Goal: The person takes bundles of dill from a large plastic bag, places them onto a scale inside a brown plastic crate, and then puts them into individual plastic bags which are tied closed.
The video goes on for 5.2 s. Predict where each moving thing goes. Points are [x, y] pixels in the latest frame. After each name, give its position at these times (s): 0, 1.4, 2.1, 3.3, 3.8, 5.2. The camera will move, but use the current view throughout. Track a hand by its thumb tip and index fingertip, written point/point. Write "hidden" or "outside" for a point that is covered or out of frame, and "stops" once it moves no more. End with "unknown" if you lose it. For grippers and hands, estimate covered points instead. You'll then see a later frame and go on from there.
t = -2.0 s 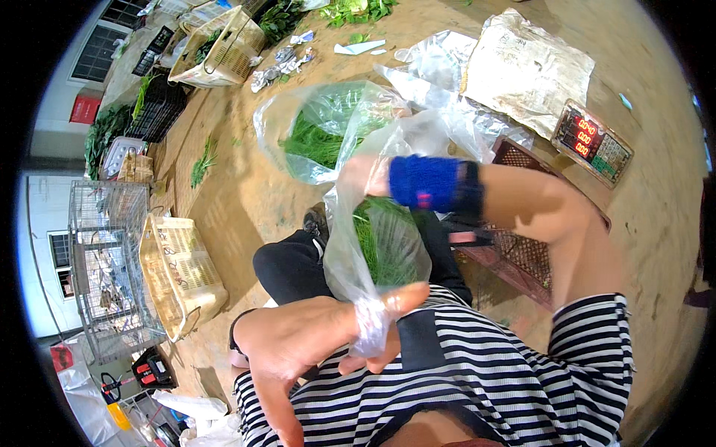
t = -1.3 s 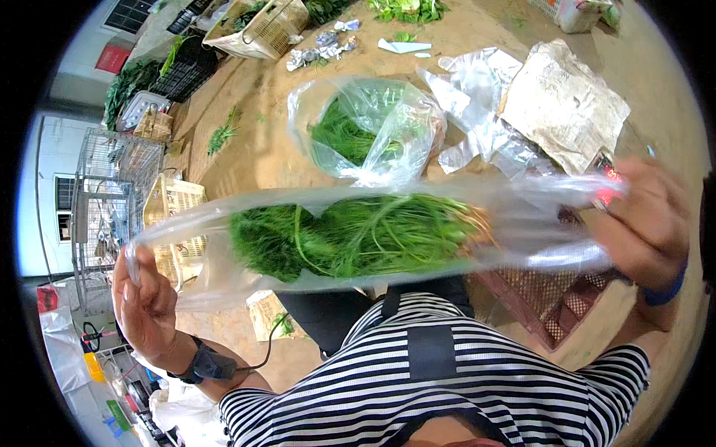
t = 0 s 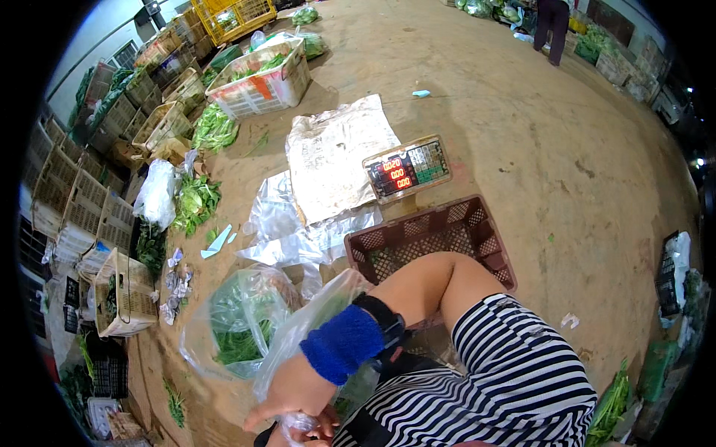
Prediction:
small clear bag of dill: [330, 341] [332, 349] [340, 356] [271, 387] [217, 446] [225, 408]
large clear bag of dill: [241, 322] [241, 322] [241, 322] [241, 322] [241, 329] [285, 305]
left hand: [326, 445]/[322, 403] [297, 424]/[243, 369] [298, 412]/[302, 418] [283, 407]/[286, 405] outside [231, 359]/[214, 347]
right hand: [298, 423]/[258, 424] [312, 429]/[281, 416] [301, 378]/[313, 377] outside/[277, 437] [213, 340]/[218, 336] [294, 332]/[275, 310]

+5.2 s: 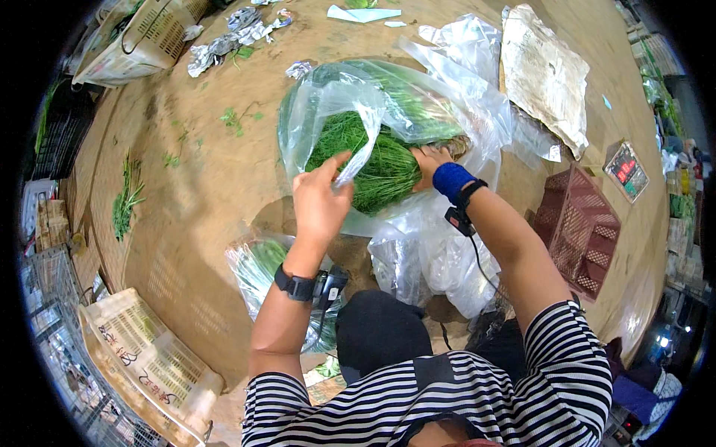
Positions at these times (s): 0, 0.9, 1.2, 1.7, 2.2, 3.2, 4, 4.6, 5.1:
large clear bag of dill: [386, 140] [383, 153] [379, 152] [381, 166] stops
large bunch of dill: [369, 177] [369, 177] [369, 177] [369, 177] [376, 189] [388, 188] [389, 203] [369, 204] [343, 208]
left hand: [351, 184]/[332, 145] [251, 210]/[257, 204] [242, 201]/[251, 177] [329, 232]/[313, 200] [380, 205]/[390, 175] [379, 155]/[381, 149] [362, 241]/[370, 225] [352, 204]/[376, 204] [336, 211]/[349, 211]
right hand: [417, 189]/[411, 143] [468, 100]/[468, 99] [426, 133]/[425, 110] [417, 132]/[410, 107] [419, 199]/[410, 187] [406, 163]/[424, 164] [411, 178]/[424, 171] [409, 190]/[419, 178] [377, 235]/[384, 211]

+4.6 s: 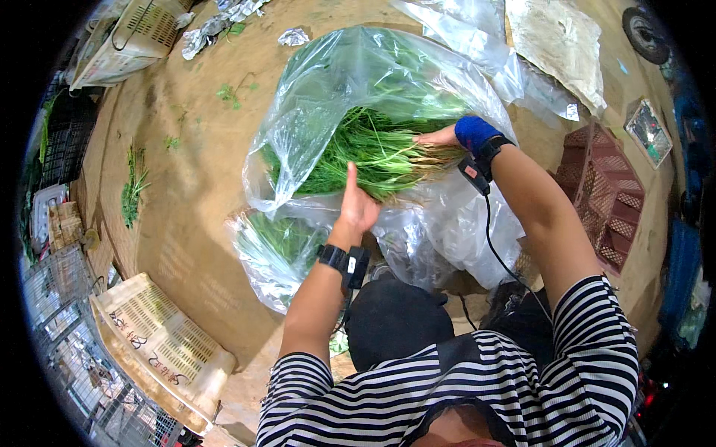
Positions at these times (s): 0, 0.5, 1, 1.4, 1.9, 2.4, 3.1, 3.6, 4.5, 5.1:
large bunch of dill: [364, 156] [337, 161] [343, 165] [346, 188] [351, 193] [342, 196] [341, 193] [334, 197] [320, 215] [407, 237]
left hand: [351, 163]/[380, 164] [337, 173]/[352, 172] [357, 184]/[313, 191] [341, 200]/[311, 203] [342, 209]/[310, 211] [347, 214]/[318, 216] [341, 212]/[323, 213] [340, 212]/[350, 213] [312, 222]/[333, 224] [356, 292]/[360, 264]
right hand: [415, 147]/[427, 137] [381, 195]/[389, 170] [375, 224]/[371, 201] [378, 164]/[379, 157] [359, 120]/[351, 112] [356, 188]/[359, 182] [366, 201]/[379, 174] [348, 205]/[373, 197] [324, 235]/[349, 202] [492, 335]/[485, 208]

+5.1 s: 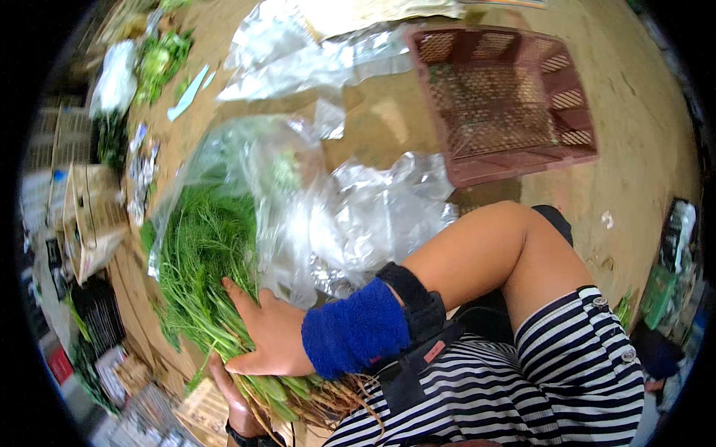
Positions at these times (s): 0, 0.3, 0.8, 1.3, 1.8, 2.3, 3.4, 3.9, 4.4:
large clear bag of dill: [246, 196] [246, 196] [246, 196] [246, 196] [253, 183] [223, 221] [213, 216] [216, 214] [219, 212]
large bunch of dill: [229, 307] [342, 209] [458, 95] [470, 94] stops
left hand: [211, 348]/[240, 326] [331, 228]/[380, 212] [548, 135]/[546, 143] [300, 191]/[254, 164] [174, 236]/[188, 236] [121, 311]/[126, 276] [132, 299]/[132, 271] stops
right hand: [230, 362]/[237, 274] [384, 243]/[376, 153] [552, 107]/[520, 64] [573, 130]/[563, 101] [615, 208]/[590, 151] [254, 179]/[254, 175] [253, 193]/[262, 171] [264, 172]/[249, 161] [246, 153]/[249, 142]

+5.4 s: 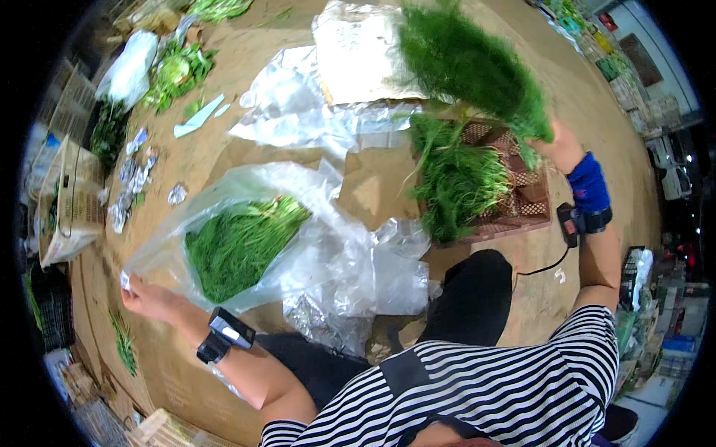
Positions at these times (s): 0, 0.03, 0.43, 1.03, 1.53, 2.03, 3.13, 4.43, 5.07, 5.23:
large clear bag of dill: [252, 240] [250, 239] [236, 237] [239, 233] [253, 226] [237, 230] [239, 224] [239, 240] stops
small bunch of dill: [475, 73] [478, 76] [453, 151] [458, 155] [458, 155] [458, 155] [458, 155] [458, 155] hidden hidden
small bunch of dill: hidden hidden hidden hidden hidden [231, 200] [235, 201] [507, 65] [478, 155] [478, 155]
left hand: [129, 278]/[128, 279] [129, 275]/[128, 277] [138, 260]/[128, 270] [136, 256]/[114, 274] [152, 263]/[150, 250] [126, 290]/[125, 267] [122, 284]/[124, 263] [121, 279]/[115, 293] [245, 253]/[225, 233] [370, 256]/[371, 244]
right hand: [525, 154]/[523, 118] [529, 151]/[529, 118] [488, 189]/[481, 169] [493, 216]/[488, 197] [293, 250]/[280, 244] [252, 190]/[253, 174] [259, 205]/[259, 183] [533, 127]/[538, 110] [534, 197]/[528, 181] [531, 269]/[517, 248]

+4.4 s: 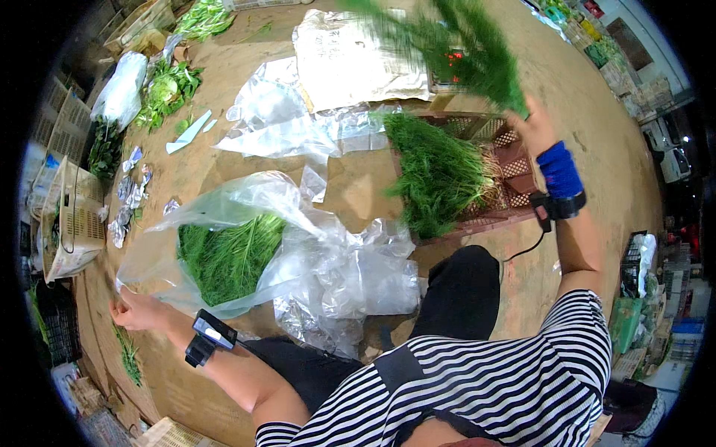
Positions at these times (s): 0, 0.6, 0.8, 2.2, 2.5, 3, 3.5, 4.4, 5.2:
small bunch of dill: [470, 54] [446, 147] [446, 147] hidden hidden hidden hidden hidden hidden
empty clear plastic bag: hidden [377, 272] [377, 272] [363, 253] [338, 235] [339, 223] [351, 243] [323, 203] [335, 236]
left hand: [120, 284]/[115, 298] [219, 250]/[203, 233] [340, 251]/[342, 241] [359, 255]/[356, 222] [305, 236]/[307, 228] [259, 230]/[263, 218] [320, 248]/[261, 197] [299, 280]/[305, 274] [293, 217]/[283, 201]
right hand: [504, 113]/[509, 95] [511, 184]/[504, 168] [505, 255]/[488, 235] [367, 225]/[362, 226] [394, 194]/[402, 197] [424, 161]/[432, 168] [398, 210]/[403, 215] [364, 218]/[357, 212] [331, 216]/[332, 216]

